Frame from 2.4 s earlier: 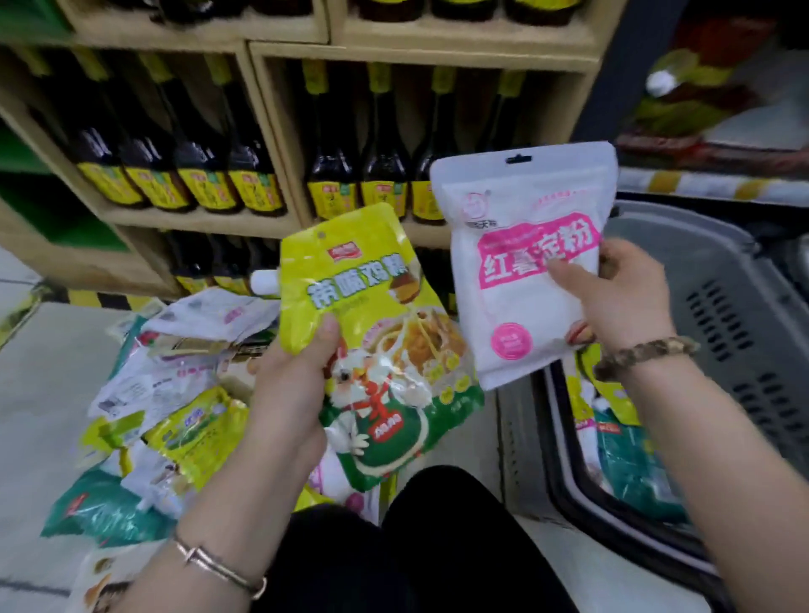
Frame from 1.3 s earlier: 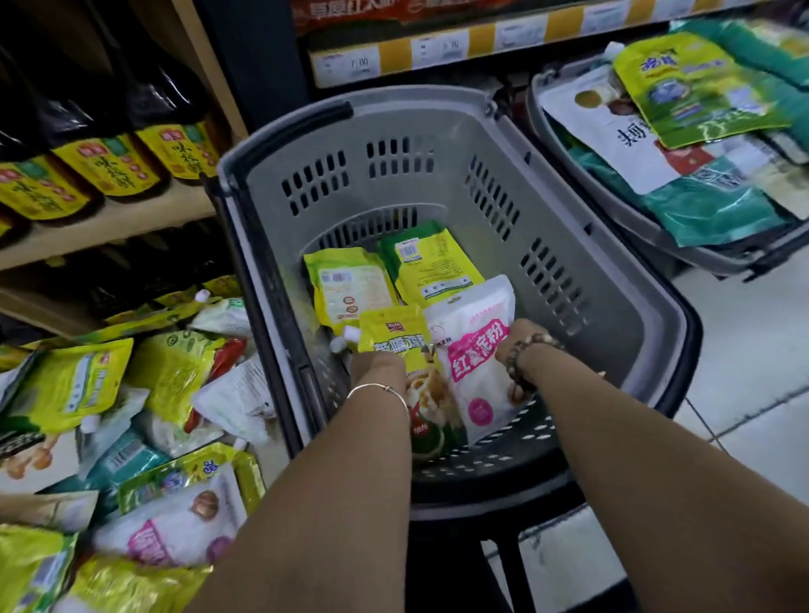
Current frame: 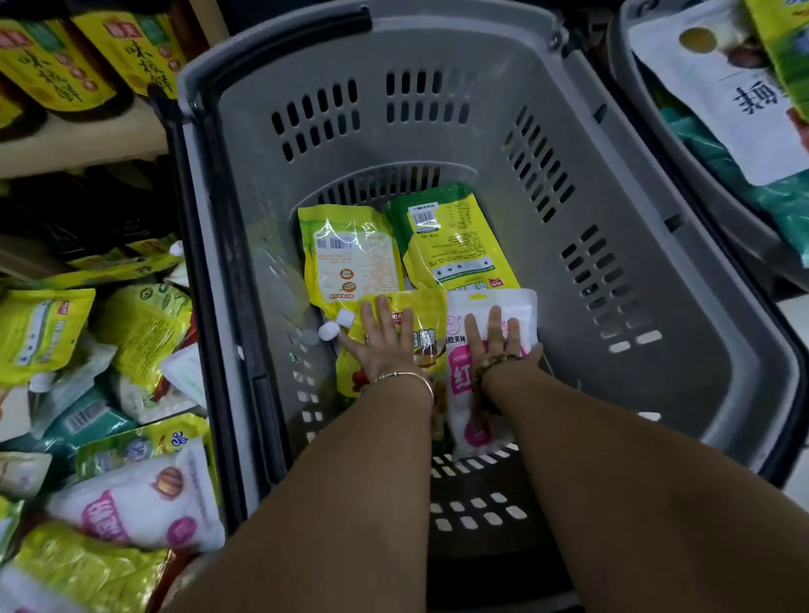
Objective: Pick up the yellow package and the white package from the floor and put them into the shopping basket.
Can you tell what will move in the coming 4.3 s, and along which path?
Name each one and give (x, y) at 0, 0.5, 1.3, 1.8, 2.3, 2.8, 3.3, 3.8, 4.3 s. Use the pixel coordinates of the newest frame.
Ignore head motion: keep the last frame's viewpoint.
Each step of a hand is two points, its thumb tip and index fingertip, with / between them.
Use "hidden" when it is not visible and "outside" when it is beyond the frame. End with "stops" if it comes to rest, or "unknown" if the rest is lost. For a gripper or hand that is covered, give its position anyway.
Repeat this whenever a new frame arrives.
yellow spouted seasoning pouch: (398, 354) (384, 426) stops
white and pink starch bag: (488, 363) (466, 402) stops
yellow bag with red edges: (91, 571) (91, 571) (91, 571) (91, 571) (91, 571) (87, 548) (11, 572) outside outside
left hand: (403, 374)/(401, 301) (450, 366)/(416, 297) outside outside outside outside outside outside outside
right hand: (463, 389)/(469, 315) (491, 344)/(506, 325) outside outside (75, 573)/(99, 517) (66, 507)/(98, 482) unknown

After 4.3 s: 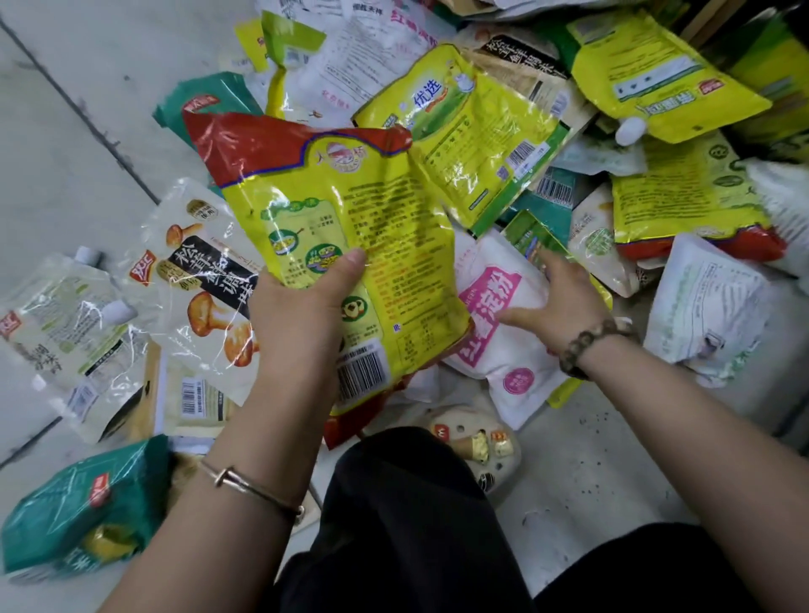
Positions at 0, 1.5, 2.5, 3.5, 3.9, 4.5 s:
yellow bag with red edges: (348, 259) (621, 206) hidden outside outside outside
white and pink starch bag: (503, 322) outside hidden outside outside outside
left hand: (361, 252)/(334, 238) (628, 223)/(576, 176) unknown
right hand: (493, 315)/(536, 253) outside unknown

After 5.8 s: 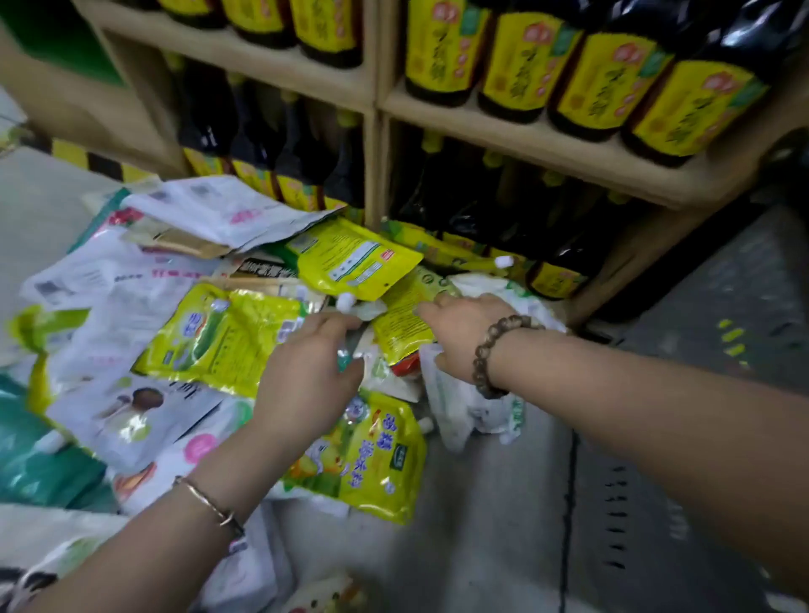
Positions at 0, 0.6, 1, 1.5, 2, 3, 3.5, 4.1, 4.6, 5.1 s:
yellow-green spouted pouch with cartoon chicken: (360, 452) (343, 454) (346, 453) (323, 433) (325, 462) (334, 287) hidden outside outside outside
white and green starch bag: (468, 402) (468, 402) (468, 402) (462, 395) (454, 443) (621, 300) hidden outside outside outside
left hand: (359, 356)/(359, 316) (288, 459)/(290, 435) (302, 457)/(281, 432) (314, 461)/(318, 447) (317, 474)/(318, 460) (309, 314)/(311, 287) unknown
right hand: (439, 346)/(420, 304) (349, 458)/(378, 392) (367, 441)/(372, 417) (461, 350)/(455, 328) (431, 434)/(472, 413) (688, 268)/(680, 274) unknown

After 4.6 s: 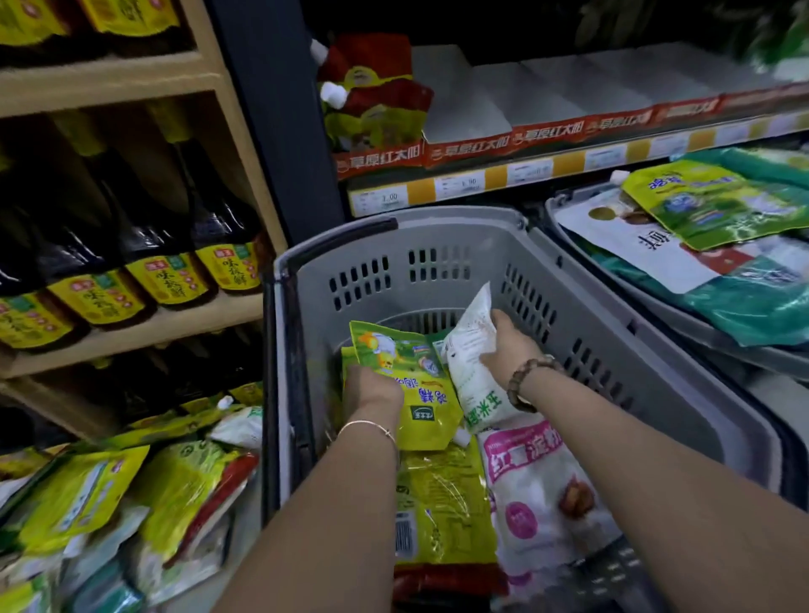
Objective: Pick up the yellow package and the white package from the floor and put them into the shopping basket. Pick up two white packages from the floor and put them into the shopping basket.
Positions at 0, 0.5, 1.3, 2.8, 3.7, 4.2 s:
left hand: (378, 386)/(374, 380) (437, 426)/(442, 382) (422, 430)/(418, 375) outside outside outside
right hand: (485, 350)/(494, 312) (483, 407)/(487, 369) (465, 411)/(467, 361) (38, 522)/(24, 483) outside outside

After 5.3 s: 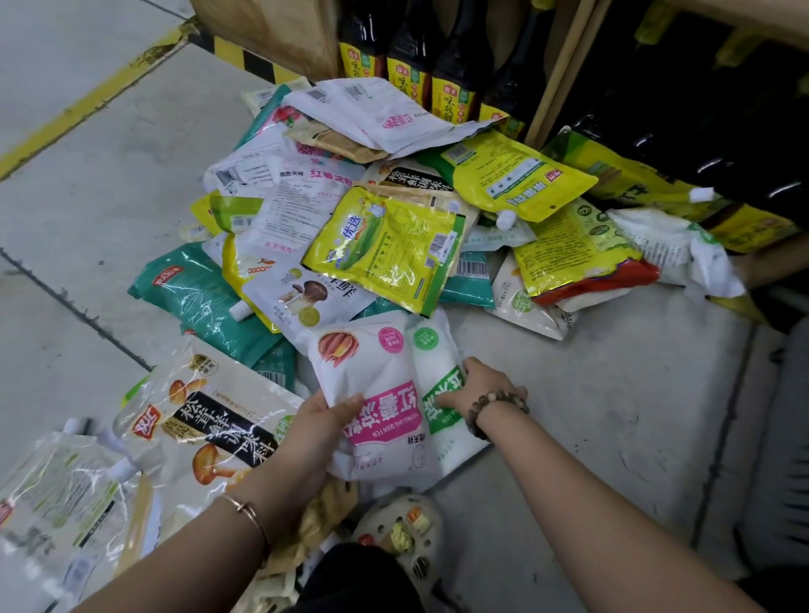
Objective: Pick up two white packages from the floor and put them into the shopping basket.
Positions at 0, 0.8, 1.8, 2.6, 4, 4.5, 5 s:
white and pink starch bag: (375, 398) (412, 404) hidden hidden outside outside outside
white and green starch bag: (445, 392) (519, 379) hidden hidden outside outside outside
left hand: (365, 398)/(369, 396) (391, 390)/(396, 384) outside outside outside unknown
right hand: (436, 393)/(462, 372) (538, 370)/(565, 377) unknown

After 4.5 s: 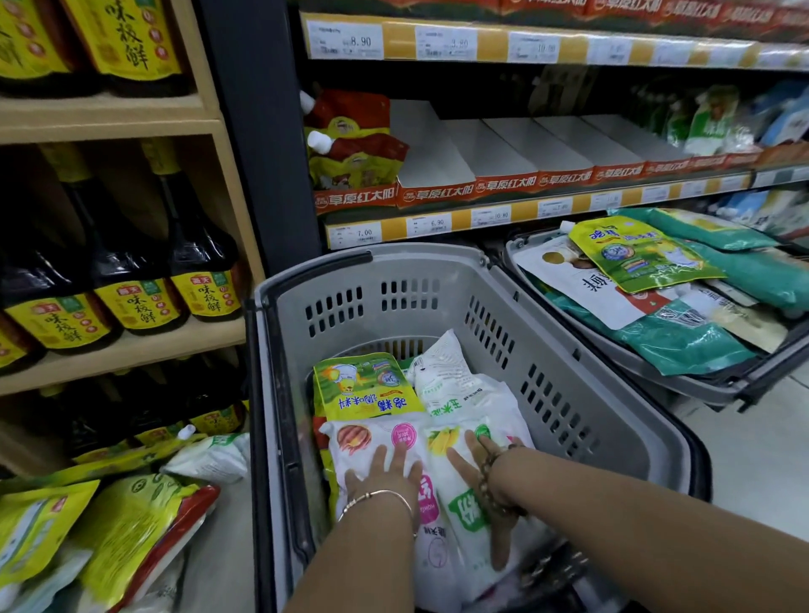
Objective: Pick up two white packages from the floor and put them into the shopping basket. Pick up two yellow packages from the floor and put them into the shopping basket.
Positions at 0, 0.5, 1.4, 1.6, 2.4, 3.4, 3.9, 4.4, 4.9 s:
white and pink starch bag: (392, 490) (395, 489) (371, 524) hidden hidden hidden hidden hidden hidden
yellow spouted seasoning pouch: (32, 531) (32, 531) (32, 531) (32, 531) (32, 531) (1, 530) outside outside (18, 395)
yellow seasoning bag with dark green base: (102, 466) (102, 466) (102, 466) (102, 466) (102, 466) (114, 446) (99, 431) (45, 399) (86, 327)
right hand: (495, 546)/(446, 442) (493, 528)/(445, 438) (167, 423)/(170, 363) (72, 458)/(79, 420) (121, 472)/(126, 439) (147, 446)/(150, 429) (125, 410)/(128, 404) (75, 356)/(61, 373) (133, 272)/(114, 279)

